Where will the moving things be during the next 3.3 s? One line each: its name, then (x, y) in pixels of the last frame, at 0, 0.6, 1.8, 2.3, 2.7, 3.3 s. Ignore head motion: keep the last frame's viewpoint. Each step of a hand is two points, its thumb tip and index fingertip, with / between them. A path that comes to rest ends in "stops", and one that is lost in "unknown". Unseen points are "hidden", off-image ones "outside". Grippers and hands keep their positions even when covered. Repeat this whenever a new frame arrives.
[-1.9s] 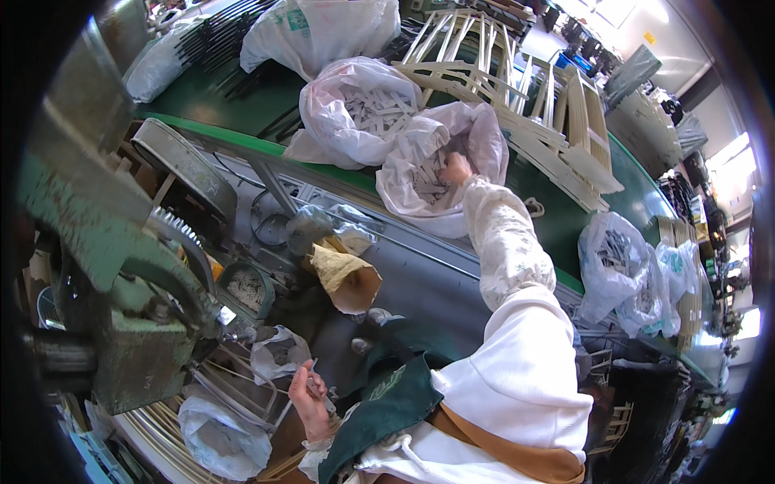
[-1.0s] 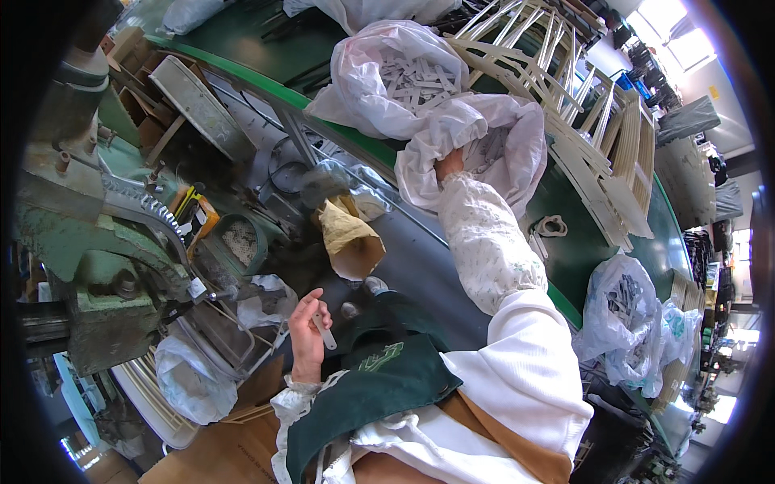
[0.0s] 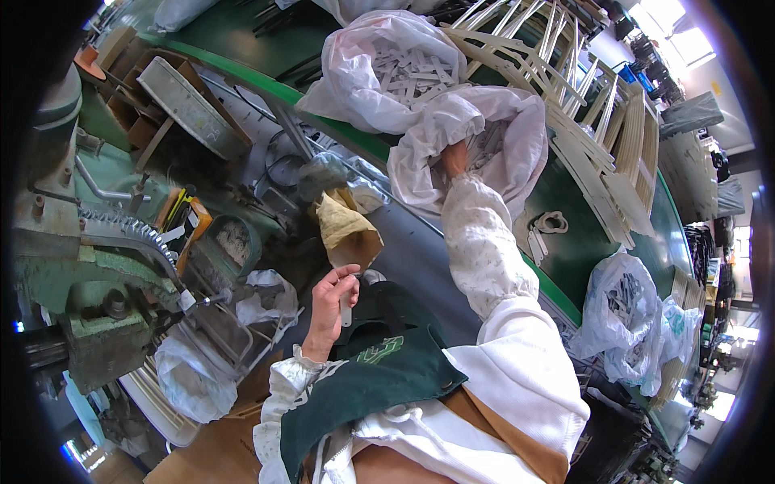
short white metal plate: (345, 309) hidden (315, 357) (243, 334) (228, 315) (247, 372)
white metal strip with rounded ends: hidden hidden (213, 296) (230, 290) stops
bunch of white metal strips: hidden (460, 163) (220, 289) hidden hidden hidden
left hand: (351, 279)/(358, 270) (402, 220)/(404, 210) (321, 364)/(316, 337) (237, 332)/(243, 316) (234, 318)/(247, 311) (253, 369)/(257, 358)
right hand: (446, 131)/(450, 125) (456, 145)/(458, 139) (213, 300)/(226, 302) (257, 234)/(260, 227) (250, 245)/(248, 237) (254, 219)/(245, 212)

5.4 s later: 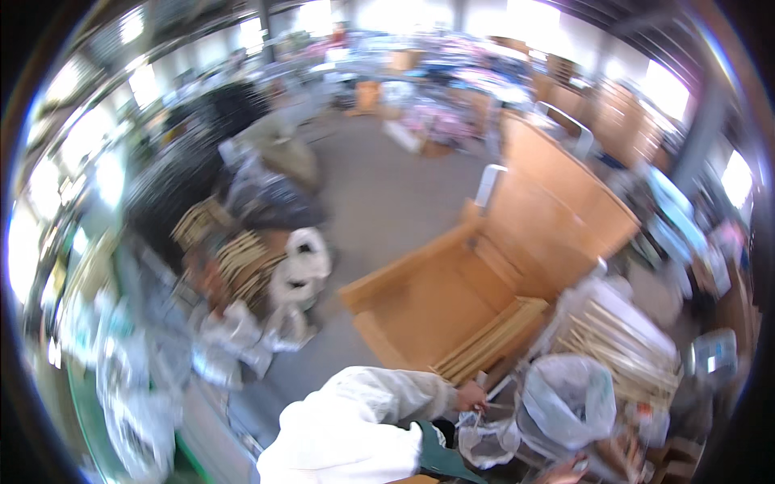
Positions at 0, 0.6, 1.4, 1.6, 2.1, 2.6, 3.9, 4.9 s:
short white metal plate: (480, 380) (437, 359) (462, 404) (460, 404) hidden hidden (476, 458) outside
left hand: (487, 411)/(491, 407) (451, 372)/(453, 373) (467, 416)/(469, 417) (467, 415)/(469, 417) (543, 376)/(527, 371) (541, 384)/(541, 384) (476, 470)/(472, 476) outside
right hand: (581, 452)/(586, 452) (573, 418)/(572, 418) (550, 459)/(548, 458) (547, 459)/(547, 458) (546, 428)/(547, 427) (547, 447)/(550, 446) (469, 483)/(480, 483) outside

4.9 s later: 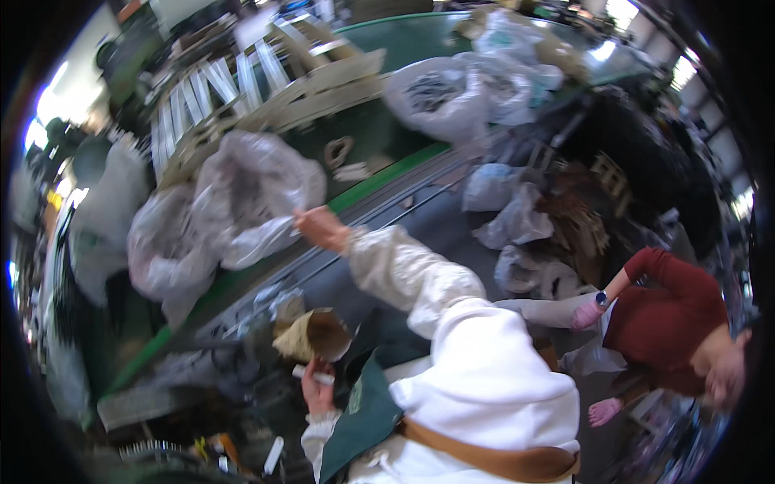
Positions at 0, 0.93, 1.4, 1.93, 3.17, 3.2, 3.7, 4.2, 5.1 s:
short white metal plate: (315, 375) (328, 411) hidden hidden outside outside (321, 410) (320, 418) (308, 409)
bunch of white metal strips: hidden (275, 358) outside hidden (290, 397) (288, 383) (277, 282) (253, 270) (268, 271)
left hand: (312, 361)/(315, 359) (319, 397)/(321, 398) outside outside outside outside (304, 405)/(317, 412) (305, 410)/(319, 417) (296, 399)/(310, 412)
right hand: (306, 226)/(307, 227) (281, 362)/(279, 366) outside outside (297, 397)/(288, 399) (295, 385)/(287, 386) (276, 295)/(271, 293) (253, 278)/(249, 274) (266, 279)/(264, 275)

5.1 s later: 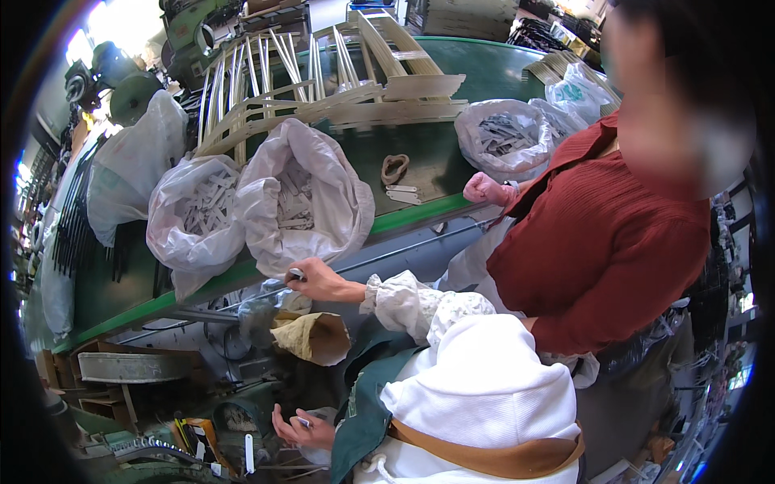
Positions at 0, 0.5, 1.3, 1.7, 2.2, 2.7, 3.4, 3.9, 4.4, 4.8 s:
white plastic bag of metal strips: (303, 200) (303, 200) (299, 199) (297, 196) (291, 213) stops
pinkish-white plastic bag of metal strips: (196, 218) (196, 218) (196, 218) (196, 218) (203, 216) (185, 217) (170, 280) stops
short white metal plate: (303, 422) (298, 411) (299, 419) (301, 413) (244, 287) (259, 361) (299, 465) outside (268, 464) (274, 474)
white metal strip with rounded ends: (249, 453) (249, 453) (249, 453) (249, 453) (249, 453) (248, 453) (247, 454) (266, 461) stops
bunch of white metal strips: (294, 276) (431, 158) (349, 221) (321, 242) hidden hidden (236, 427) (243, 431) (245, 434) (246, 436)
left hand: (293, 411)/(303, 425) (291, 397)/(300, 410) (292, 408)/(299, 417) (293, 402)/(301, 410) (255, 278)/(259, 285) (206, 267)/(212, 266) (296, 471)/(282, 457) (277, 483)/(276, 472) (263, 458)/(269, 454) (269, 466)/(269, 459)
right hand: (291, 284)/(289, 279) (416, 149)/(415, 149) (341, 216)/(340, 218) (307, 236)/(307, 241) (243, 162)/(242, 158) (205, 137)/(210, 134) (249, 435)/(245, 434) (260, 450)/(257, 449) (250, 459)/(241, 451) (248, 463)/(232, 453)

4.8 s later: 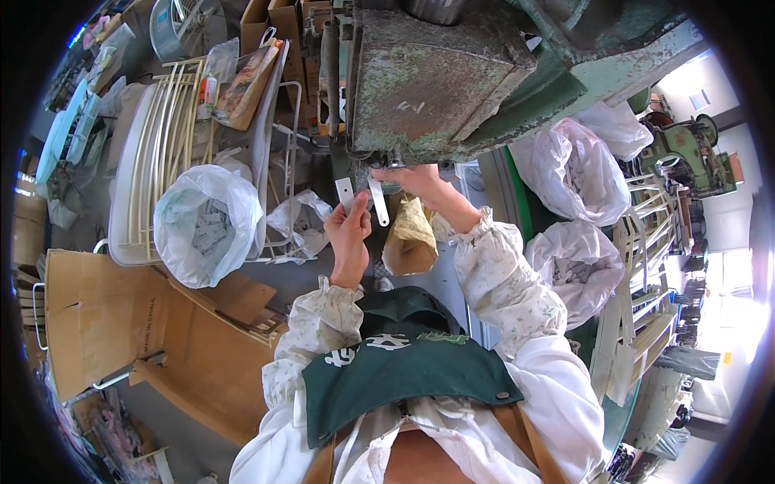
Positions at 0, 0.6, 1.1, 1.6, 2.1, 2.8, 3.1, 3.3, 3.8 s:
short white metal plate: (346, 196) (326, 195) (371, 179) (366, 181) (369, 175) hidden hidden hidden hidden
white metal strip with rounded ends: (378, 201) (381, 199) (388, 194) (385, 191) (395, 186) hidden hidden hidden hidden
left hand: (362, 195)/(367, 196) (338, 204)/(347, 197) (369, 177)/(379, 196) (356, 190)/(362, 201) (357, 184)/(363, 192) (216, 221)/(210, 218) (302, 209)/(298, 201) (308, 204)/(307, 196) (233, 211)/(228, 217)
right hand: (372, 170)/(380, 153) (378, 190)/(383, 193) (386, 199)/(384, 209) (385, 198)/(383, 211) (393, 194)/(393, 207) (404, 196)/(400, 189) (379, 188)/(384, 190) (401, 188)/(395, 188) (403, 175)/(399, 167)

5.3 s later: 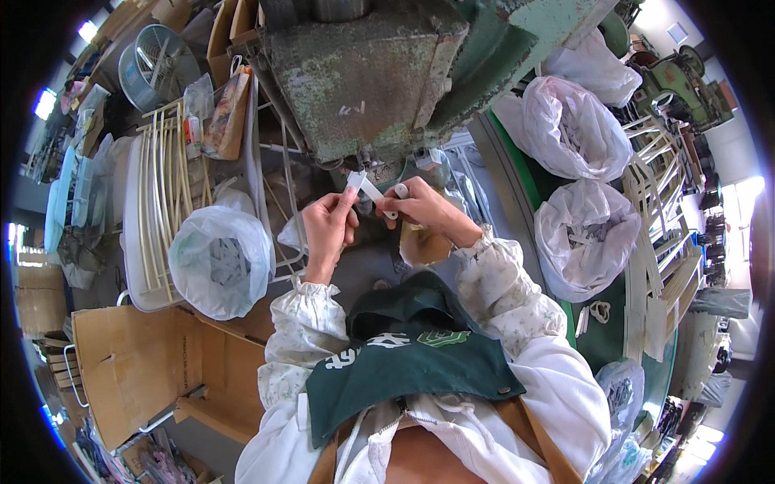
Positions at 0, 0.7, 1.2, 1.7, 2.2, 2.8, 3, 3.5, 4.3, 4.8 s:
bluish-white plastic bag of metal plates: (222, 261) (222, 261) (222, 261) (222, 261) (226, 242) (221, 235) (204, 244) (226, 214) (214, 237) (214, 237)
white metal strip with rounded ends: (374, 194) (370, 195) (594, 195) hidden hidden hidden hidden hidden hidden hidden
left hand: (352, 190)/(356, 200) (342, 196)/(348, 203) (344, 247)/(357, 239) (232, 314)/(242, 320) (221, 295)/(224, 282) (192, 242)/(196, 243) (204, 280)/(195, 298) (212, 251)/(213, 234) (216, 266)/(200, 251) (233, 285)/(220, 282)
right hand: (379, 200)/(382, 211) (375, 201)/(379, 213) (581, 214)/(573, 216) (276, 272)/(262, 248) (231, 186)/(238, 180) (250, 204)/(250, 192) (210, 229)/(200, 201) (221, 182)/(222, 183) (223, 226)/(216, 218) (234, 228)/(224, 220)

